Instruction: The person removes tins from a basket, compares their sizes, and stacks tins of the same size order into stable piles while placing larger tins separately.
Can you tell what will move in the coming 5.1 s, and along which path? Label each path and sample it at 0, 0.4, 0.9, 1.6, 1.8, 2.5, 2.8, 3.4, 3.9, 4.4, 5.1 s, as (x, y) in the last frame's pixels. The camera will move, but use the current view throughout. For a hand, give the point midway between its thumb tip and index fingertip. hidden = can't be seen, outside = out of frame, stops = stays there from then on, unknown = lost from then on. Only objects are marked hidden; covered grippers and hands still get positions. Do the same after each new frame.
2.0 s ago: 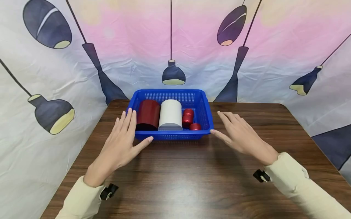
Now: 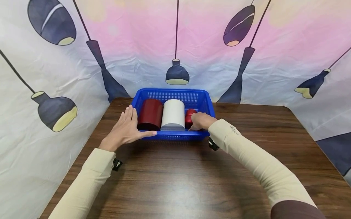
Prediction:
small red tin: hidden hidden (199, 125) (212, 107) (218, 105) (230, 116) (231, 120) (230, 124) stops
right hand: (187, 128) (188, 128) (190, 122) (208, 108) (213, 107) (225, 118) (226, 121) (226, 124) (227, 125) (229, 119) (213, 108)

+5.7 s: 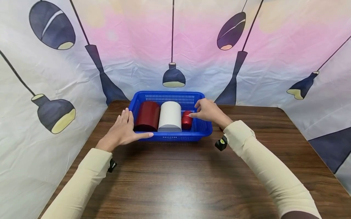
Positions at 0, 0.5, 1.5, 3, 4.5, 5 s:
small red tin: (186, 122) (186, 122) (186, 124) (191, 112) (226, 111) (229, 117)
right hand: (188, 112) (184, 119) (181, 120) (188, 114) (222, 114) (225, 117)

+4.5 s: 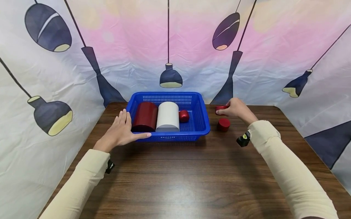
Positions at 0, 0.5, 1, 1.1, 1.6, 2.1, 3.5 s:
small red tin: (222, 110) (225, 116) stops
right hand: (218, 114) (222, 117) (223, 119) (223, 119) (224, 120) (226, 115) (184, 119)

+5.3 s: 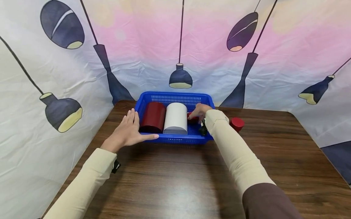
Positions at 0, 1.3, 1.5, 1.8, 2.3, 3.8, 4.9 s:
small red tin: (192, 118) (202, 101) (207, 99) (218, 97) (233, 103) (240, 117) (240, 118)
right hand: (189, 112) (198, 100) (204, 99) (214, 99) (230, 104) (237, 117) (234, 106)

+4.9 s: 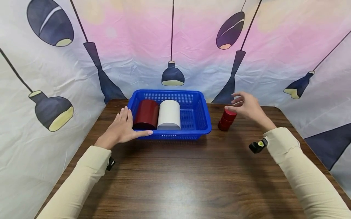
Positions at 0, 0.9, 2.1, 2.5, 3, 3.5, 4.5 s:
large white tin: (169, 115) (169, 115) (168, 114) (169, 114) (172, 113) (177, 105) (221, 92)
right hand: (224, 102) (171, 111) (165, 111) (166, 109) (168, 108) (175, 97) (223, 83)

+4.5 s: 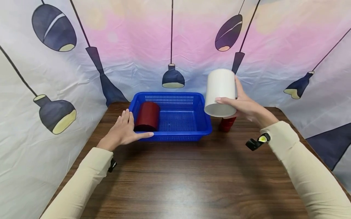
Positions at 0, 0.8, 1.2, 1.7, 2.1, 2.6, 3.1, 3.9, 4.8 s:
large white tin: (220, 93) (257, 107) (257, 114) (256, 116) (255, 117) stops
right hand: (222, 84) (263, 101) (259, 111) (255, 115) (252, 117) (253, 118) (254, 119) (258, 120) (218, 116)

